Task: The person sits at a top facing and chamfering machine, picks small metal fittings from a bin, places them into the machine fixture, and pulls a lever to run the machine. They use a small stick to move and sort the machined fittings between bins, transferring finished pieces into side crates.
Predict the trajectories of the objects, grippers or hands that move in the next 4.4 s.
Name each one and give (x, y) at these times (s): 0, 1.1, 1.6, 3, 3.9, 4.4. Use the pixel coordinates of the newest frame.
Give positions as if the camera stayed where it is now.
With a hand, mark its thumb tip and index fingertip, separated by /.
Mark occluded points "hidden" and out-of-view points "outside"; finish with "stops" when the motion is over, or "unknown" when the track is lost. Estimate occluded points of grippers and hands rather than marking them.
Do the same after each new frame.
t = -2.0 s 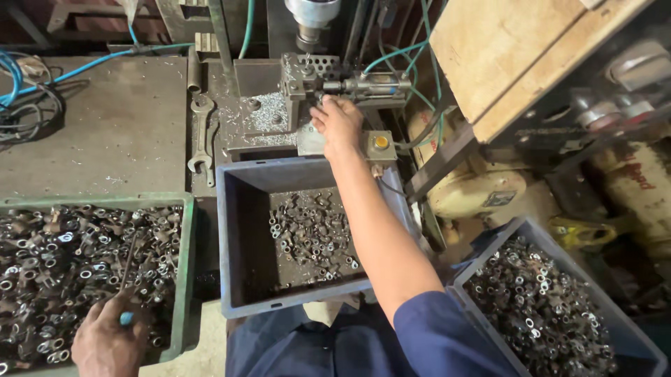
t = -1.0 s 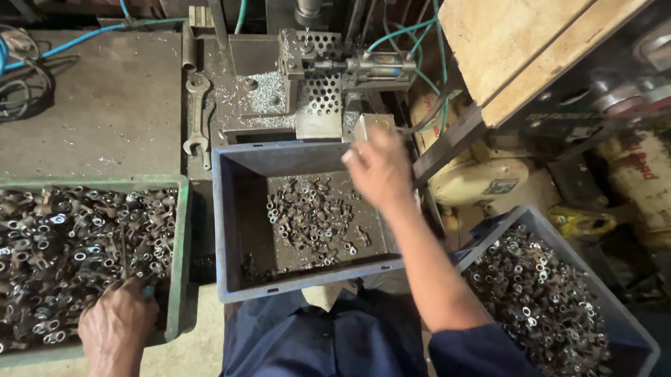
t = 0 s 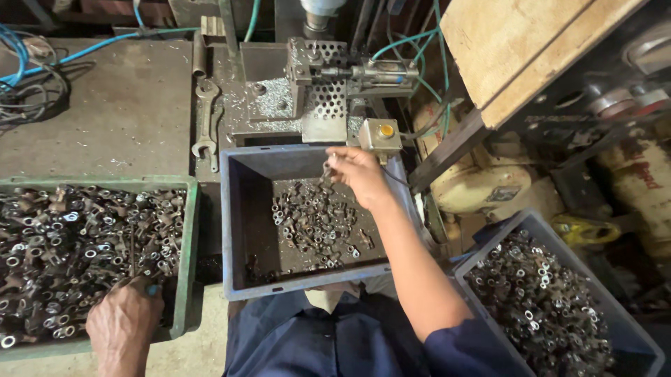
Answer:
blue-handled screwdriver: (133, 272) (138, 291) (134, 289) (280, 165) (313, 88) (267, 238)
small metal fitting: (328, 169) (371, 170) (387, 178) (375, 223) (384, 223) (342, 177)
left hand: (156, 288)/(147, 285) (157, 306)/(148, 301) (156, 309)/(150, 297) (288, 181)/(275, 154) (307, 103)/(306, 98) (268, 239)/(269, 230)
right hand: (331, 159)/(327, 153) (380, 156)/(382, 159) (365, 183)/(374, 162) (366, 232)/(366, 213) (375, 229)/(374, 211) (344, 188)/(341, 175)

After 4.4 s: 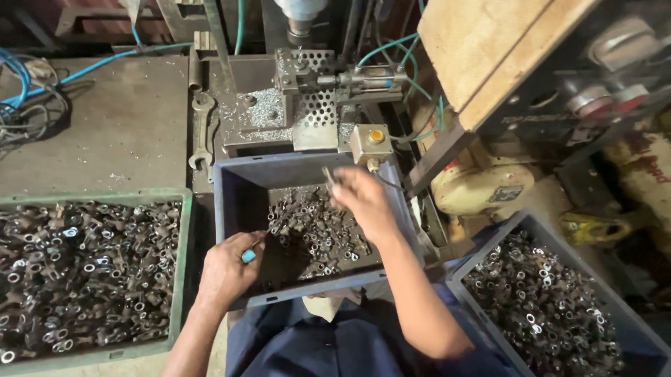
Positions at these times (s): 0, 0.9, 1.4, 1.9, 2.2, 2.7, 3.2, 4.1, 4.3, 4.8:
blue-handled screwdriver: (259, 242) (257, 235) (258, 233) (254, 233) (178, 231) (130, 262) (127, 261) (274, 234) (253, 246) (254, 256)
small metal fitting: (330, 178) (316, 90) (310, 87) (304, 81) stops
small metal fitting: hidden hidden hidden hidden hidden hidden hidden (312, 248) (363, 225) (386, 222)
left hand: (260, 243)/(261, 234) (258, 239)/(260, 228) (259, 239)/(260, 227) (254, 238)/(254, 225) (190, 234)/(185, 224) (139, 284)/(139, 279) (144, 283)/(140, 277) (289, 258)/(281, 250) (268, 266)/(261, 257) (268, 272)/(264, 264)
right hand: (337, 189)/(334, 177) (322, 93)/(321, 90) (316, 83)/(315, 81) (369, 137)/(375, 125) (367, 149)/(376, 137) (352, 200)/(357, 184) (359, 215)/(369, 168) (317, 258)/(308, 243) (368, 227)/(357, 219) (383, 227)/(381, 217)

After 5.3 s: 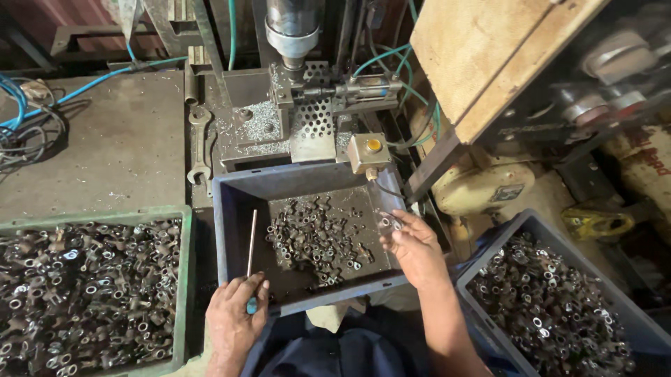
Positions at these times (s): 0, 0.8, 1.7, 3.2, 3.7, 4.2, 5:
blue-handled screwdriver: (251, 267) (259, 122) (264, 105) (133, 297) (78, 277) (86, 275) (112, 265)
small metal fitting: (389, 222) (409, 214) (404, 211) (289, 94) stops
left hand: (265, 285)/(261, 275) (263, 130)/(261, 122) (272, 117)/(270, 110) (142, 324)/(130, 305) (91, 296)/(91, 281) (112, 302)/(103, 289) (145, 277)/(141, 267)
right hand: (398, 233)/(395, 213) (408, 226)/(410, 219) (408, 220)/(409, 211) (336, 149)/(344, 127) (360, 169)/(373, 144) (360, 247)/(368, 225) (343, 255)/(347, 233)

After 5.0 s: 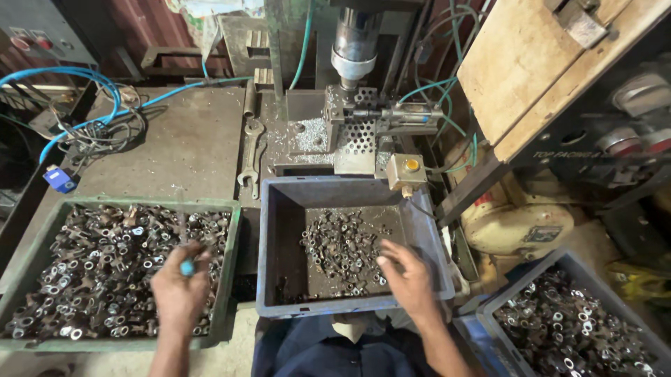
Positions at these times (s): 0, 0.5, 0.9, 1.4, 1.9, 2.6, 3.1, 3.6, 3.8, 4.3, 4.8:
blue-handled screwdriver: (185, 241) (314, 251) (298, 251) (301, 256) (301, 257) (298, 260) (309, 151) (354, 120) (341, 132) (354, 120) (298, 182)
small metal fitting: (202, 254) (332, 263) (388, 233) (435, 229) (438, 225) (435, 227) (434, 228) (430, 231) (430, 230) (427, 231) (424, 229)
left hand: (208, 256)/(206, 247) (324, 272)/(322, 264) (305, 271)/(304, 262) (304, 279)/(307, 267) (304, 278)/(306, 260) (302, 265)/(297, 253) (314, 160)/(315, 150) (337, 124)/(333, 125) (347, 143)/(343, 140) (336, 127)/(333, 127) (307, 187)/(309, 178)
right hand: (380, 260)/(385, 241) (333, 274)/(327, 264) (387, 247)/(386, 230) (428, 242)/(436, 227) (435, 239)/(443, 227) (437, 240)/(442, 233) (434, 242)/(437, 234) (431, 243)/(432, 236) (432, 242)/(433, 235) (429, 242)/(431, 234) (427, 229)/(425, 220)

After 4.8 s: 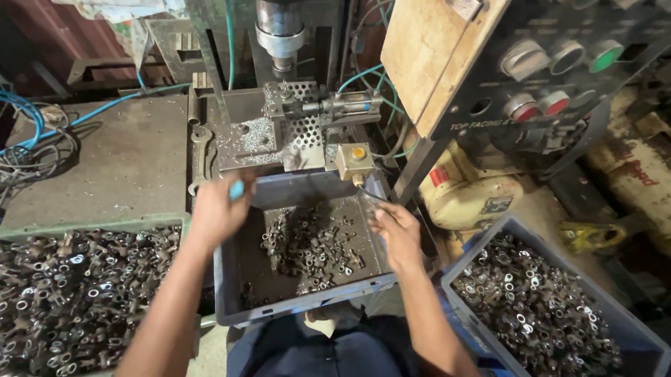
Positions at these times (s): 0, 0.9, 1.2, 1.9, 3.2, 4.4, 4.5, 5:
blue-handled screwdriver: (241, 182) (250, 248) (247, 249) (138, 272) (87, 295) (237, 252) stops
small metal fitting: (373, 213) (294, 114) (287, 107) stops
small metal fitting: hidden hidden hidden hidden hidden (368, 218) (381, 214) (380, 217)
left hand: (251, 186)/(253, 177) (250, 261)/(252, 246) (249, 260)/(249, 246) (156, 274)/(149, 261) (99, 313)/(98, 311) (256, 266)/(251, 258) (258, 266)/(253, 258) (255, 267)/(247, 253)
right hand: (380, 213)/(377, 205) (300, 112)/(300, 108) (312, 139)/(316, 122) (329, 216)/(331, 192) (338, 256)/(336, 241) (368, 226)/(368, 214) (377, 223)/(381, 210) (377, 227)/(382, 214)

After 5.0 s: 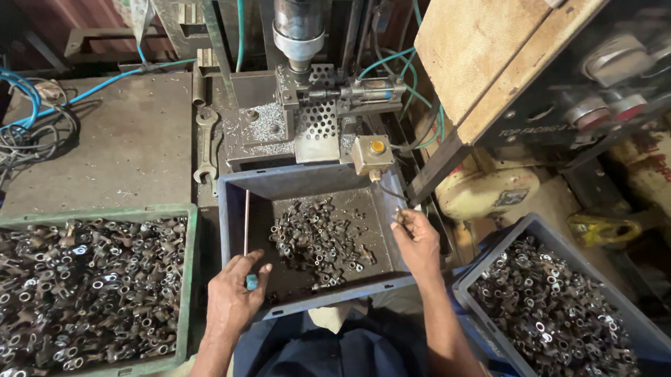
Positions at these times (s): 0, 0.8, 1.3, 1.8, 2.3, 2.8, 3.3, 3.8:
blue-handled screwdriver: (246, 250) (234, 227) (294, 108) (249, 188) (262, 230) (260, 228) (188, 232) (86, 250)
small metal fitting: (399, 217) (388, 224) (393, 226) (394, 218) (314, 114) (305, 96) stops
left hand: (267, 266)/(259, 252) (244, 239)/(234, 225) (275, 118)/(279, 109) (262, 195)/(262, 182) (260, 248)/(264, 229) (260, 244)/(264, 226) (203, 233)/(195, 223) (110, 273)/(101, 264)
right hand: (394, 225)/(400, 212) (395, 234)/(396, 227) (397, 238)/(399, 229) (400, 228)/(400, 219) (323, 115)/(323, 114) (308, 109)/(314, 98) (369, 164)/(384, 146) (382, 237)/(391, 219)

